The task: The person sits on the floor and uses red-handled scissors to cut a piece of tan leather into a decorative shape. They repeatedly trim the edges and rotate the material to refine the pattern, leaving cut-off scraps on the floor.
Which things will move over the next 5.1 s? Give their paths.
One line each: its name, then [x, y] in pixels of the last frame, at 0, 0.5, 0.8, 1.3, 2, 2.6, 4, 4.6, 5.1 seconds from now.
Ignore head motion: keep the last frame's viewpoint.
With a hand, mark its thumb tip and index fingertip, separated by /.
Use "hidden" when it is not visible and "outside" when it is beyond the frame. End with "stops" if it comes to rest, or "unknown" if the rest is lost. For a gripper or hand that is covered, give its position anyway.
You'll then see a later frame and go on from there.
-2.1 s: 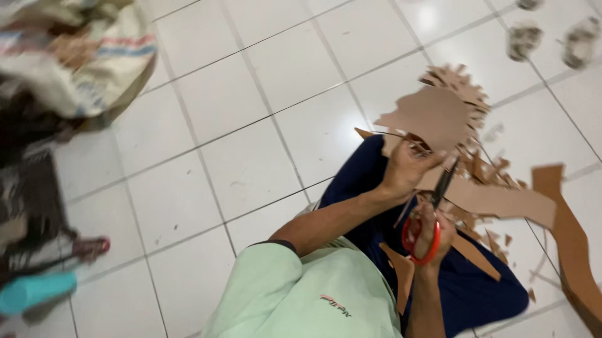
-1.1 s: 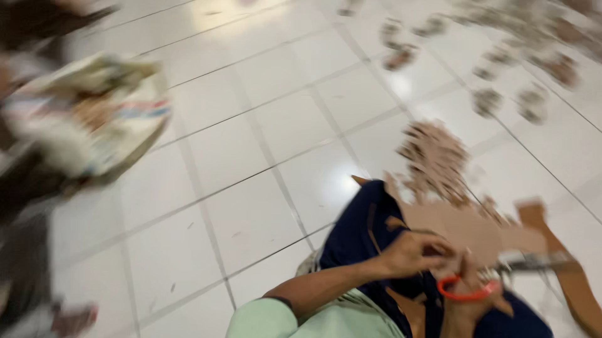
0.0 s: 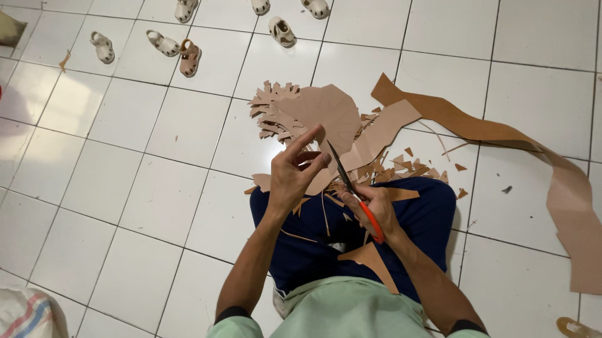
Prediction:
red-handled scissors: [357, 197] [358, 198] [355, 197] [357, 203] [351, 200] [351, 202] [331, 208] stops
tan leather piece: [326, 117] [337, 138] [330, 140] [323, 159] [319, 174] [323, 180] [299, 139] [299, 144] [310, 160]
left hand: [330, 159]/[320, 128] [333, 173]/[323, 145] [331, 178]/[303, 140] [296, 162]/[296, 145] [302, 192]/[294, 180] [317, 204]/[309, 193] [290, 169]/[288, 148] [287, 168]/[287, 150] [301, 184]/[296, 172]
right hand: [344, 196]/[340, 194] [344, 201]/[336, 196] [347, 204]/[345, 213] [352, 212]/[338, 212] [349, 208]/[333, 210] [344, 206]/[343, 227] [318, 213]/[316, 204] [322, 214]/[320, 213] [327, 214]/[318, 214]

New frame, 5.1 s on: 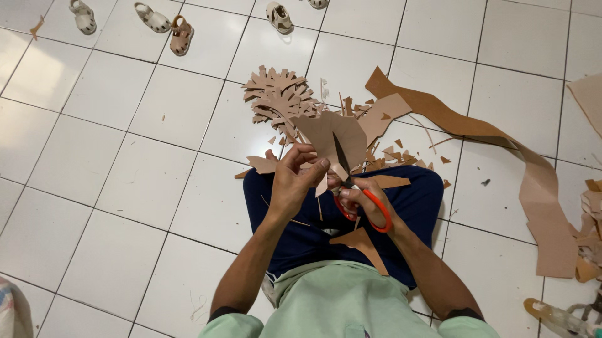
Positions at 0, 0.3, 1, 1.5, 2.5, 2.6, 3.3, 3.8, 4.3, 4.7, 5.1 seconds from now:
red-handled scissors: [351, 184] [350, 181] [360, 181] [354, 172] [341, 183] [342, 183] [344, 188] [344, 190] [344, 190] [346, 185] [348, 180]
tan leather piece: [333, 141] [322, 145] [335, 156] [335, 149] [298, 144] [297, 144] [313, 128] [321, 128] [320, 127] [333, 139] [329, 141]
left hand: [325, 162]/[319, 152] [326, 168]/[320, 155] [318, 157]/[315, 153] [322, 162]/[316, 158] [309, 155]/[309, 155] [311, 154]/[312, 158] [308, 146]/[306, 129] [313, 150]/[314, 131] [313, 147]/[312, 128] [323, 157]/[324, 138] [323, 157]/[322, 143]
right hand: [345, 191]/[334, 192] [348, 186]/[340, 194] [358, 186]/[342, 189] [349, 176]/[344, 189] [333, 183]/[325, 184] [334, 184]/[327, 187] [336, 192]/[328, 187] [336, 198]/[330, 191] [335, 195]/[337, 203] [336, 190]/[326, 182] [344, 189]/[330, 192]

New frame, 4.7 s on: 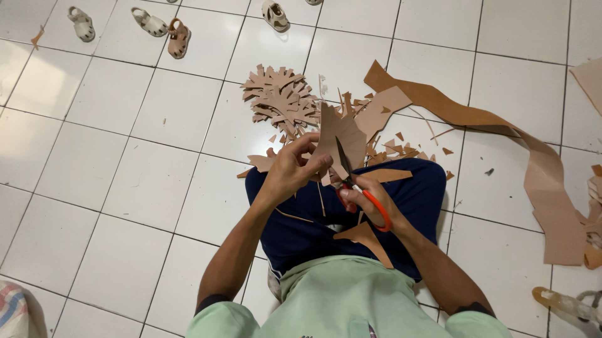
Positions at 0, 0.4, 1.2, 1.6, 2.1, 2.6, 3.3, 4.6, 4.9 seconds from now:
red-handled scissors: [353, 184] [354, 180] [360, 185] [355, 187] [355, 184] [384, 149] [343, 177] [345, 184] [345, 182]
tan leather piece: [339, 141] [335, 142] [333, 158] [336, 156] [342, 156] [334, 141] [318, 117] [323, 138] [331, 147]
left hand: [329, 158]/[329, 140] [329, 159]/[327, 145] [318, 156]/[308, 150] [322, 160]/[313, 164] [327, 159]/[318, 163] [311, 153]/[303, 139] [317, 144]/[304, 126] [306, 132]/[315, 118] [318, 146]/[326, 129]
right hand: [343, 190]/[333, 182] [351, 188]/[337, 192] [358, 187]/[347, 200] [348, 182]/[348, 190] [348, 177]/[341, 187] [357, 149]/[366, 143] [338, 180]/[329, 176] [337, 190]/[333, 189] [336, 189]/[323, 181]

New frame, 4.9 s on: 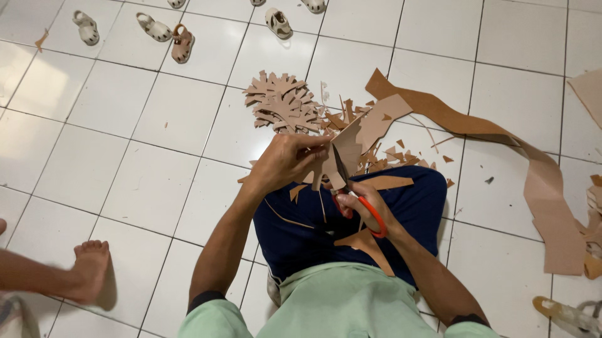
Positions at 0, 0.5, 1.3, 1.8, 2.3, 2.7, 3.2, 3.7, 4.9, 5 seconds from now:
red-handled scissors: [350, 190] [349, 190] [351, 185] [350, 187] [355, 182] [349, 190] [353, 185] [366, 177] [363, 180] [353, 172]
tan leather piece: [337, 155] [334, 157] [326, 159] [336, 159] [317, 154] [313, 162] [329, 184] [326, 170] [325, 81] [322, 87]
left hand: [324, 154]/[332, 137] [320, 155]/[324, 140] [317, 158]/[312, 155] [326, 165]/[320, 157] [310, 151]/[305, 143] [312, 156]/[312, 145] [329, 196]/[321, 166] [321, 180]/[324, 167] [325, 108]/[316, 88] [322, 113]/[313, 90]
right hand: [341, 196]/[328, 189] [345, 198]/[331, 200] [351, 181]/[340, 195] [347, 182]/[343, 190] [347, 183]/[340, 188] [341, 195]/[338, 195] [335, 192]/[339, 190] [342, 177]/[346, 181] [357, 180]/[347, 174] [347, 174]/[338, 165]

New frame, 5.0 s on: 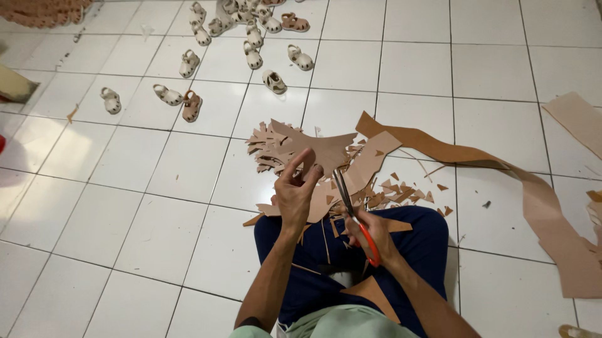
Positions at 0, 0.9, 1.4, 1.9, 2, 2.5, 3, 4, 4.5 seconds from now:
red-handled scissors: [353, 216] [354, 213] [353, 214] [352, 213] [353, 212] [352, 222] [358, 234] [379, 216] [351, 245]
tan leather piece: [318, 148] [315, 160] [329, 187] [325, 193] [325, 191] [333, 204] [344, 211] [332, 208] [308, 189]
left hand: [320, 169]/[310, 151] [312, 170]/[264, 141] [321, 188]/[294, 155] [321, 199]/[300, 179] [315, 194]/[258, 178] [326, 197]/[325, 184] [333, 210]/[329, 209] [338, 228]/[330, 212] [320, 207]/[307, 190]
right hand: [348, 219]/[339, 210] [343, 218]/[343, 221] [348, 222]/[341, 224] [350, 219]/[346, 227] [348, 220]/[348, 232] [349, 229]/[348, 241] [354, 229]/[347, 241] [355, 216]/[356, 216] [345, 248]/[340, 243]

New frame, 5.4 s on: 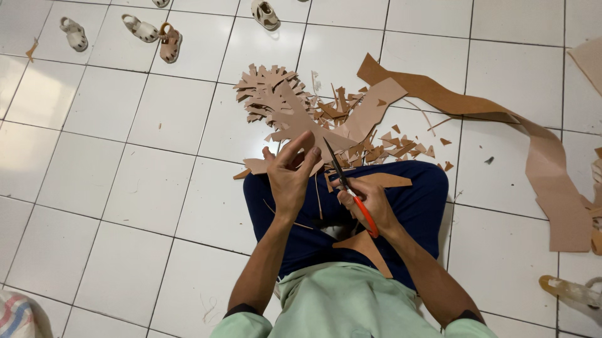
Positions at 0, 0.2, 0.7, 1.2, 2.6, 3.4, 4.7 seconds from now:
tan leather piece: [306, 127] [305, 126] [317, 148] [319, 154] [339, 167] [339, 173] [271, 108]
left hand: [318, 153]/[308, 134] [319, 154]/[309, 136] [316, 148]/[275, 113] [319, 160]/[295, 131] [333, 186]/[335, 186] [326, 165]/[321, 150] [293, 173]/[256, 150]
right hand: [339, 193]/[335, 185] [338, 193]/[338, 192] [341, 195]/[334, 187] [346, 194]/[329, 195] [354, 181]/[346, 198] [351, 187]/[343, 197] [334, 187]/[338, 191]

